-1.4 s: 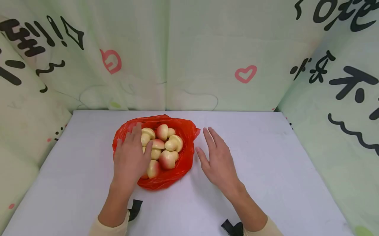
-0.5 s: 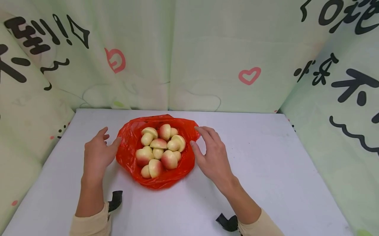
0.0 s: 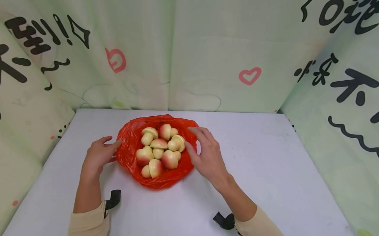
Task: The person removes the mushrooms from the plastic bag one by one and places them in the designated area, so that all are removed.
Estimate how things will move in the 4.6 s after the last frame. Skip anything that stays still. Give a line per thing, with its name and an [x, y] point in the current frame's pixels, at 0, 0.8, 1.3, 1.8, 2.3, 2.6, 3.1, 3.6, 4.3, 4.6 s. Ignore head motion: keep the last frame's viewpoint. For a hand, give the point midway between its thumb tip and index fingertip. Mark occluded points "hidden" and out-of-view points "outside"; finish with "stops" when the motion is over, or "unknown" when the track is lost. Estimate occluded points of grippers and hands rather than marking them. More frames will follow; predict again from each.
left hand: [123, 139] [131, 143] stops
right hand: [192, 137] [184, 140] [183, 141] [180, 143] [179, 145] [183, 142] [183, 137] [181, 140] stops

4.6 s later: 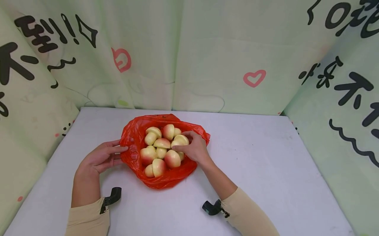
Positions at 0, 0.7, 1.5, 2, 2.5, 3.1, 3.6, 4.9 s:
cream mushroom with pink cap: [180, 142] [182, 140] [187, 137] [193, 133] [204, 127] [216, 123] [224, 122] [227, 124]
right hand: [183, 140] [184, 138] [189, 135] [196, 131] [208, 125] [220, 121] [228, 120] [231, 123]

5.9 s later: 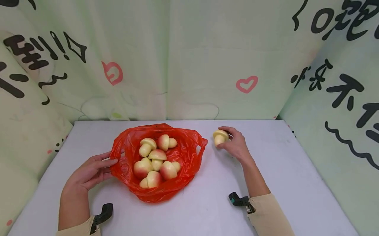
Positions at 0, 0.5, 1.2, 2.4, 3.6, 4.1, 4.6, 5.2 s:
right hand: [223, 136] [222, 137] [219, 140] [220, 134] [215, 127] [201, 134] [183, 143] [174, 159]

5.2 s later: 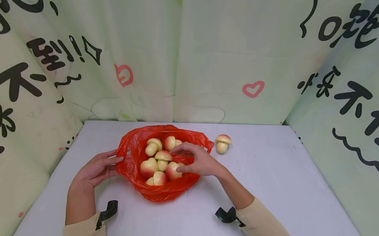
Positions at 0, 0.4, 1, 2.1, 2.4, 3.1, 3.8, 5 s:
cream mushroom with pink cap: [174, 170] [174, 170] [174, 170] [175, 169] [175, 168] [177, 161] [183, 155] [207, 138]
right hand: [180, 160] [179, 165] [179, 168] [179, 168] [179, 166] [180, 160] [186, 154] [212, 137]

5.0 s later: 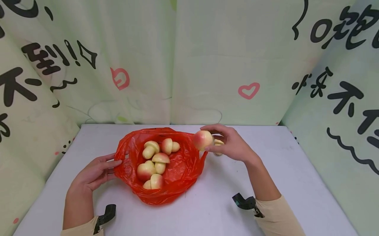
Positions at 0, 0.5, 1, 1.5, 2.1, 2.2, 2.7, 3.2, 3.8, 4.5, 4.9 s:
cream mushroom with pink cap: [203, 140] [218, 135] [228, 135] [236, 136] [239, 141] [238, 142] [238, 145] stops
right hand: [208, 138] [222, 133] [231, 132] [238, 134] [241, 139] [241, 139] [240, 141] [239, 142] [240, 142] [241, 140] [242, 136]

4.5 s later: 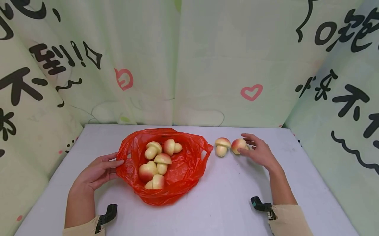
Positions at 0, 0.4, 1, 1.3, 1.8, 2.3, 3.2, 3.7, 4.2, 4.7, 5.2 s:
right hand: [243, 142] [244, 138] [241, 132] [235, 133] [220, 139] [204, 145] [173, 165] [165, 172] [162, 175] [161, 179] [161, 183]

